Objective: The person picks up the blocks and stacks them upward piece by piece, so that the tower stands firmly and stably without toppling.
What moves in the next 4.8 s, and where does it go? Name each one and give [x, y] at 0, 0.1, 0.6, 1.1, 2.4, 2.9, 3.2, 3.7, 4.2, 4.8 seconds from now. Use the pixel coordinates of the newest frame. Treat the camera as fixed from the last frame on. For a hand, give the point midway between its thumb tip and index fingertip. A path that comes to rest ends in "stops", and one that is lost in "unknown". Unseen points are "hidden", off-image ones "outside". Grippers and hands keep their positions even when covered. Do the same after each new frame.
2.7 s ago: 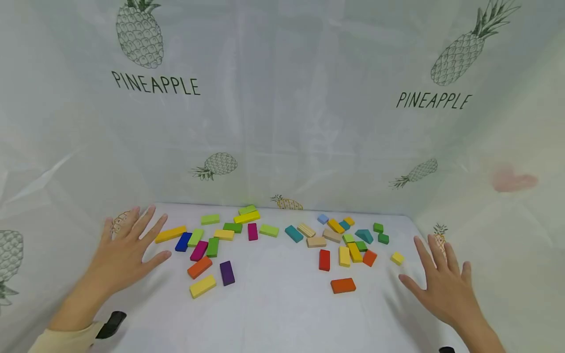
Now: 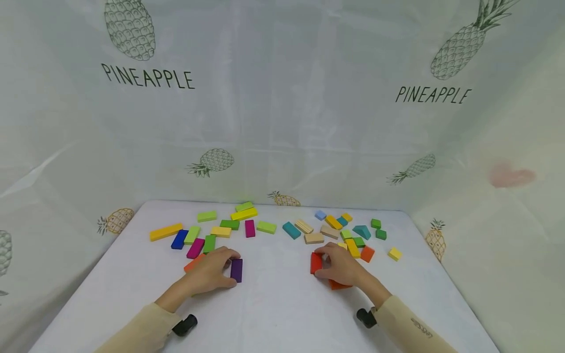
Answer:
purple block: [237, 270] [239, 270] [251, 271] [266, 270] stops
red block: [316, 263] [315, 264] [306, 266] [293, 270] [283, 270] stops
left hand: [237, 276] [240, 276] [254, 276] [268, 275] [277, 275] stops
right hand: [316, 267] [315, 267] [305, 270] [292, 273] [280, 274] [279, 273] [287, 265] [316, 239] [310, 241] [309, 247]

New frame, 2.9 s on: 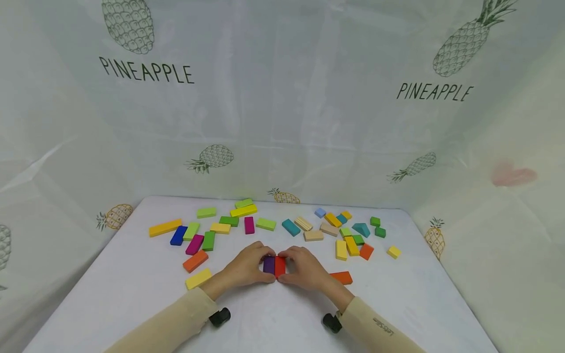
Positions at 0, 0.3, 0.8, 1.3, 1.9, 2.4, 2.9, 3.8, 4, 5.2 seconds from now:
plain wooden block: [313, 235] [313, 235] [312, 235] [309, 235] [309, 241] [295, 262] [291, 266] stops
light yellow block: [341, 250] [341, 250] [341, 250] [341, 250] [341, 250] [341, 250] [341, 250] [341, 250] [341, 246] [321, 256]
right hand: [278, 270] [286, 262] [315, 236] [309, 238] [309, 245] [293, 267] [288, 271] [326, 249] [338, 247] [320, 260]

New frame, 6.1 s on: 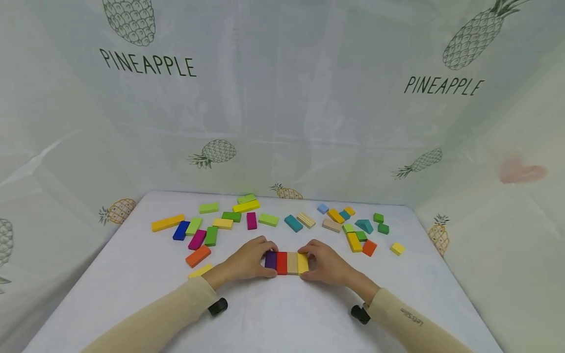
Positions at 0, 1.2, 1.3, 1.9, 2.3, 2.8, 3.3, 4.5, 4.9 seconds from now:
teal rectangular block: [293, 224] [294, 223] [294, 223] [292, 226] [287, 238] [281, 243] [276, 246] stops
right hand: [300, 268] [299, 230] [299, 229] [297, 230] [293, 241] [286, 244] [281, 246] [303, 222] [308, 220]

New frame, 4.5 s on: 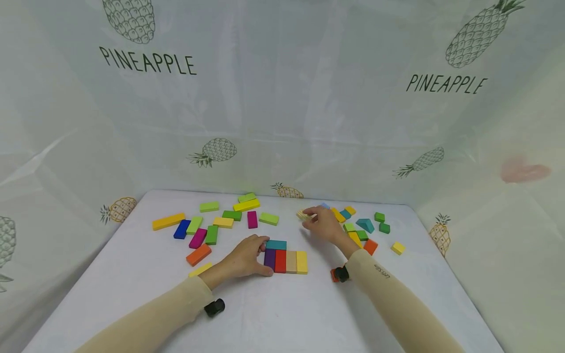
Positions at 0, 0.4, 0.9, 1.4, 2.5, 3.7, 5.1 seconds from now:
pale striped wooden block: [304, 216] [304, 216] [303, 219] [300, 228] [296, 245] stops
right hand: [304, 221] [308, 219] [308, 223] [306, 231] [298, 248] [292, 257] [358, 247]

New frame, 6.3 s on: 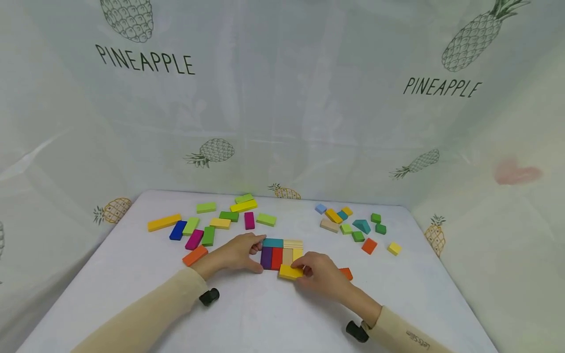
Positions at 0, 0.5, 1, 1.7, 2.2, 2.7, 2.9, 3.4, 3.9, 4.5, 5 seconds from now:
golden yellow block: [290, 273] [279, 276] [274, 275] stops
orange rectangular block: [346, 274] [346, 274] [346, 274] [346, 274] [346, 274] [341, 274] [341, 274] [334, 276] [310, 279] [296, 275] [296, 274]
right hand: [296, 279] [283, 283] [278, 281] [276, 280] [322, 272] [341, 279] [343, 279] [336, 282] [312, 285] [298, 283] [297, 282]

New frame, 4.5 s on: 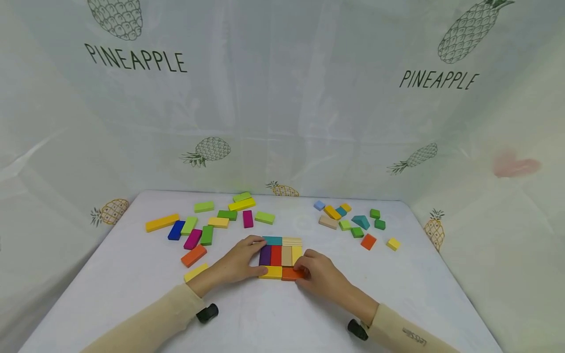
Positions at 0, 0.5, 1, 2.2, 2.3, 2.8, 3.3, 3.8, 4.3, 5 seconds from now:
tan wooden block: [328, 222] [328, 222] [328, 222] [326, 221] [327, 221] [323, 224] [320, 231] [320, 235] [311, 245] [291, 254]
right hand: [296, 281] [296, 280] [296, 280] [331, 226] [332, 226] [329, 229] [322, 236] [320, 239] [311, 250] [290, 259]

